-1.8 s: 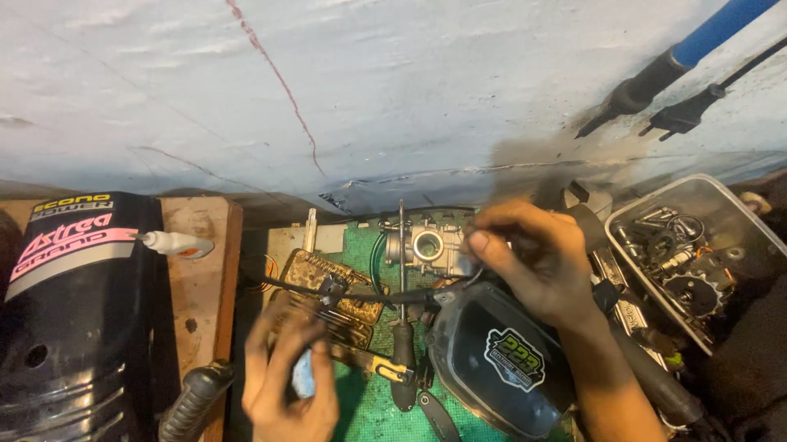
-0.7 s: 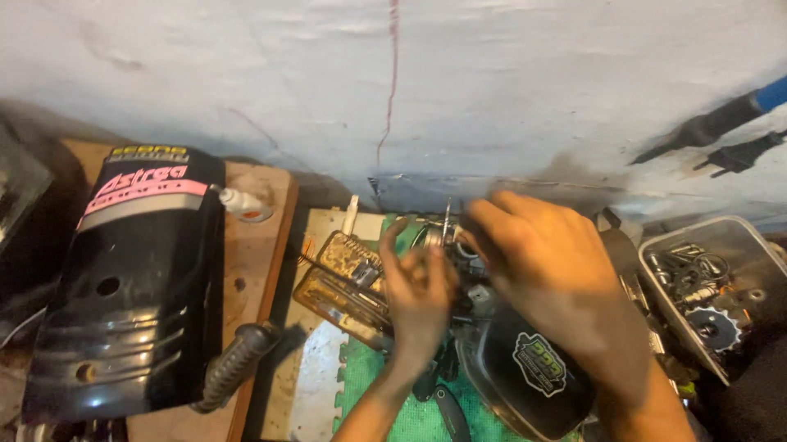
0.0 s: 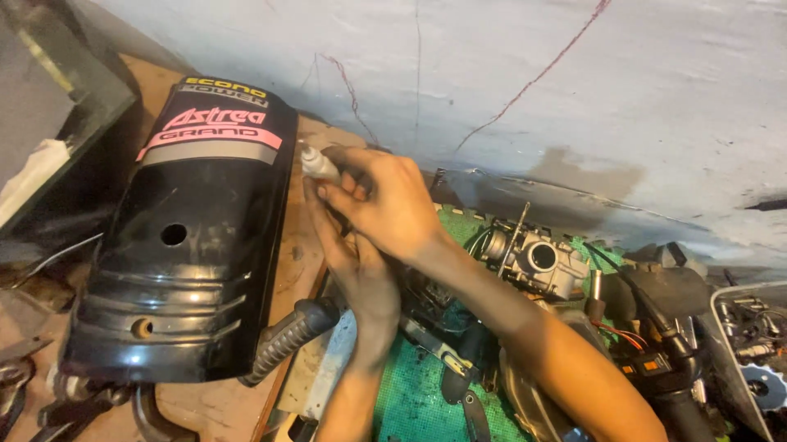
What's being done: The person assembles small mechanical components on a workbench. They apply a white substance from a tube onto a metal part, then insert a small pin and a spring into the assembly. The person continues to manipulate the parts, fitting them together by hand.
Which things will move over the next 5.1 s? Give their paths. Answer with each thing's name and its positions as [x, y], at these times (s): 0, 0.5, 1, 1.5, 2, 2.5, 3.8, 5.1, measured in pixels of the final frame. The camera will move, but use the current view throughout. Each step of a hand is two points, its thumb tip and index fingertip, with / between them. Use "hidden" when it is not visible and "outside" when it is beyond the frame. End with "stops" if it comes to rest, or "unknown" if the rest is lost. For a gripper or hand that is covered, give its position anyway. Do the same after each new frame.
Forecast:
small white glue bottle: [322, 167] [460, 192] [614, 237] [645, 251] [685, 251] [688, 245] [688, 268] [727, 317]
small thin metal pin part: hidden hidden hidden hidden hidden [598, 185] [685, 244] [703, 251]
left hand: [364, 213]/[310, 178] [480, 265]/[468, 230] [648, 283]/[617, 239] [682, 307]/[688, 297] [637, 226]/[658, 219] [589, 187]/[572, 195] [664, 259]/[662, 237] [676, 261]/[675, 241]
right hand: [325, 194]/[327, 152] [483, 210]/[492, 177] [684, 258]/[682, 230] [719, 264]/[758, 239] [761, 250]/[756, 228] outside/[745, 226] outside/[754, 237] [786, 308]/outside

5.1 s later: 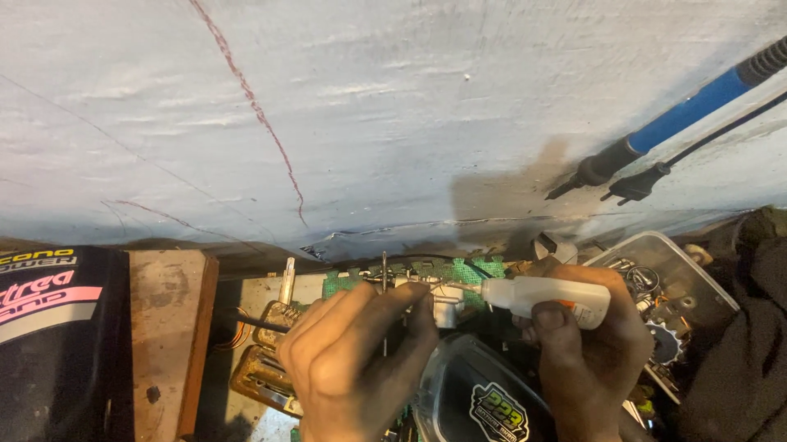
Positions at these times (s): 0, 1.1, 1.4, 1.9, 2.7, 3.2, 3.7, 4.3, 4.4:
small white glue bottle: [548, 300] [539, 320] [534, 320] [543, 317] [547, 325] [539, 326] [545, 320] [487, 259] [431, 257]
small thin metal pin part: [438, 284] [440, 287] [441, 287] [444, 288] [422, 298] [426, 299] [428, 303] [390, 320] [287, 319]
left hand: [423, 299]/[409, 285] [434, 303]/[412, 289] [440, 309]/[415, 290] [437, 305]/[416, 292] [410, 302]/[404, 303] [412, 304]/[404, 299] [417, 308]/[409, 301] [376, 326]/[366, 319] [310, 316]/[297, 304]
right hand: [544, 299]/[552, 279] [538, 322]/[563, 298] [529, 321]/[551, 299] [535, 315]/[553, 297] [545, 327]/[561, 307] [539, 326]/[555, 306] [548, 317]/[558, 297] [495, 272]/[502, 244] [445, 274]/[442, 246]

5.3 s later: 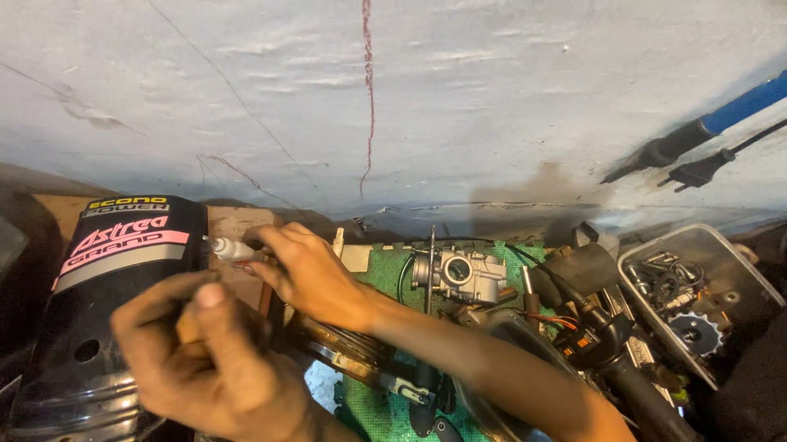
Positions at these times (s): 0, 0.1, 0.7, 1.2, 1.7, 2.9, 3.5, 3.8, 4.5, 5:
yellow and black utility knife: [393, 384] [393, 384] [393, 384] [372, 342] [638, 257] [730, 265] [728, 263] [735, 270] [729, 263] [749, 267]
small thin metal pin part: hidden hidden hidden hidden [498, 261] [538, 275] stops
left hand: [211, 295]/[202, 288] [174, 302]/[161, 304] [260, 334]/[255, 322] [319, 296]/[316, 283] [494, 271]/[494, 269] [529, 284]/[526, 285] [534, 285]/[527, 282] [528, 286]/[523, 270] [535, 291]/[533, 271] [526, 280]/[521, 268]
right hand: [252, 268]/[246, 238] [256, 268]/[254, 235] [396, 326]/[385, 335] [438, 390]/[391, 326] [564, 293]/[541, 270] [543, 287]/[565, 266] [542, 289]/[566, 260] [545, 294]/[558, 255] [547, 290]/[558, 266] [557, 285]/[559, 267]

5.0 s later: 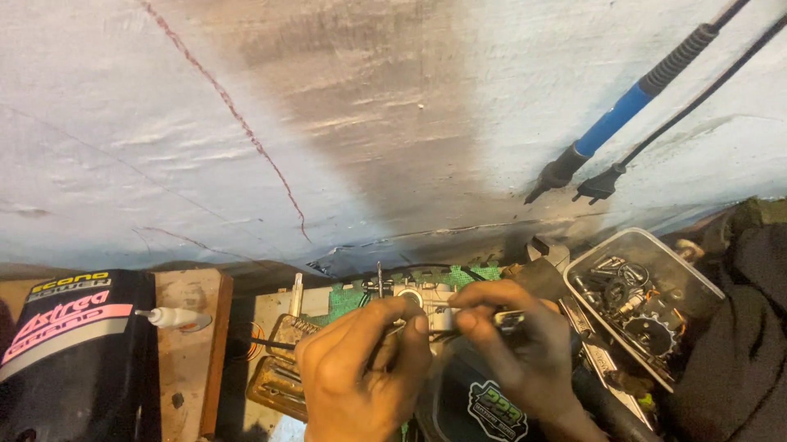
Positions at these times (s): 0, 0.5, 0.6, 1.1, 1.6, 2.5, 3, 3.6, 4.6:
yellow and black utility knife: [509, 319] [505, 323] [503, 325] [509, 317] [505, 312] [510, 316] [512, 314] [477, 319] [473, 321]
small thin metal pin part: [430, 314] [439, 316] [440, 319] [443, 327] [446, 321] [448, 317] [452, 316] [443, 307] [444, 309]
left hand: [418, 318]/[409, 309] [426, 336]/[417, 315] [431, 338]/[421, 314] [440, 333]/[433, 318] [431, 333]/[428, 320] [442, 331]/[432, 310] [446, 331]/[438, 313] [431, 316]/[425, 294] [438, 326]/[433, 302]
right hand: [463, 315]/[464, 297] [455, 321]/[458, 299] [455, 321]/[458, 302] [459, 332]/[460, 320] [463, 322]/[457, 319] [465, 322]/[458, 309] [482, 324]/[471, 317] [461, 316]/[469, 278] [465, 317]/[460, 286]

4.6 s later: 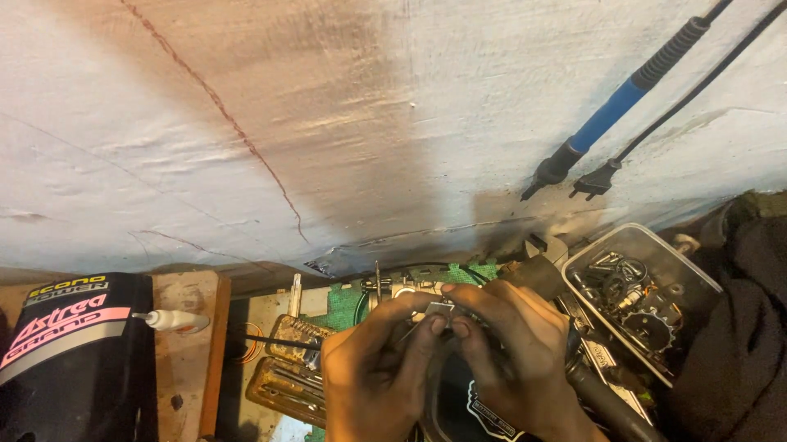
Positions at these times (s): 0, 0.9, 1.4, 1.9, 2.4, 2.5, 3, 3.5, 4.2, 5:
yellow and black utility knife: [470, 318] [479, 318] [477, 323] [480, 322] [478, 321] [479, 319] [480, 322] [481, 323] [511, 296] [487, 300]
right hand: [463, 314]/[457, 283] [461, 319]/[479, 300] [457, 323]/[475, 304] [461, 321]/[480, 304] [457, 319]/[476, 301] [459, 319]/[478, 301] [460, 319]/[479, 302] [462, 320]/[481, 305] [498, 305]/[505, 285] [466, 298]/[480, 279]

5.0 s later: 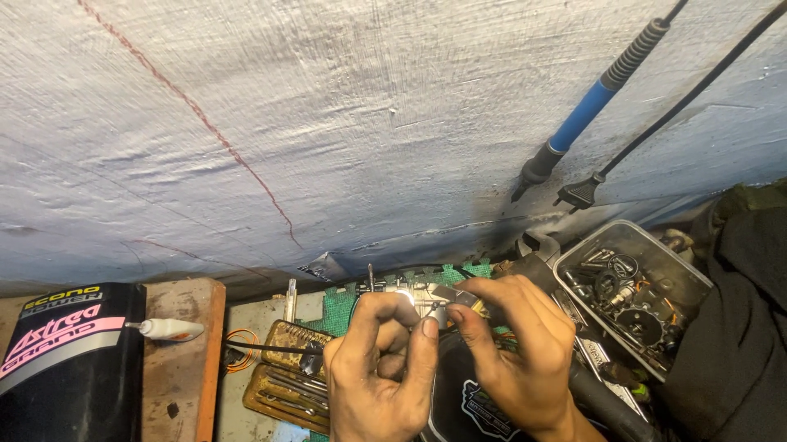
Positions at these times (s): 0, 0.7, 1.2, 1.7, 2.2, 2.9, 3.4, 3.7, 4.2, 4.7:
yellow and black utility knife: [473, 304] [520, 319] [505, 317] [507, 327] [508, 328] [499, 312] [478, 271] [464, 269] [454, 276] [448, 293]
small thin metal pin part: [435, 309] [451, 300] [451, 314] [439, 313] [442, 314] [435, 307] [432, 269] [417, 271] [426, 279] [431, 280]
left hand: [427, 323]/[413, 315] [433, 329]/[444, 292] [438, 327]/[435, 308] [427, 315]/[422, 307] [428, 314]/[423, 306] [431, 320]/[423, 309] [425, 273]/[419, 273] [413, 275]/[411, 273] [416, 281]/[418, 282] [423, 287]/[429, 289]
right hand: [452, 303]/[466, 283] [475, 311]/[477, 287] [471, 312]/[466, 302] [469, 323]/[462, 304] [447, 325]/[456, 293] [451, 313]/[450, 294] [439, 278]/[445, 253] [462, 283]/[459, 252] [458, 269]/[444, 270] [449, 279]/[434, 269]

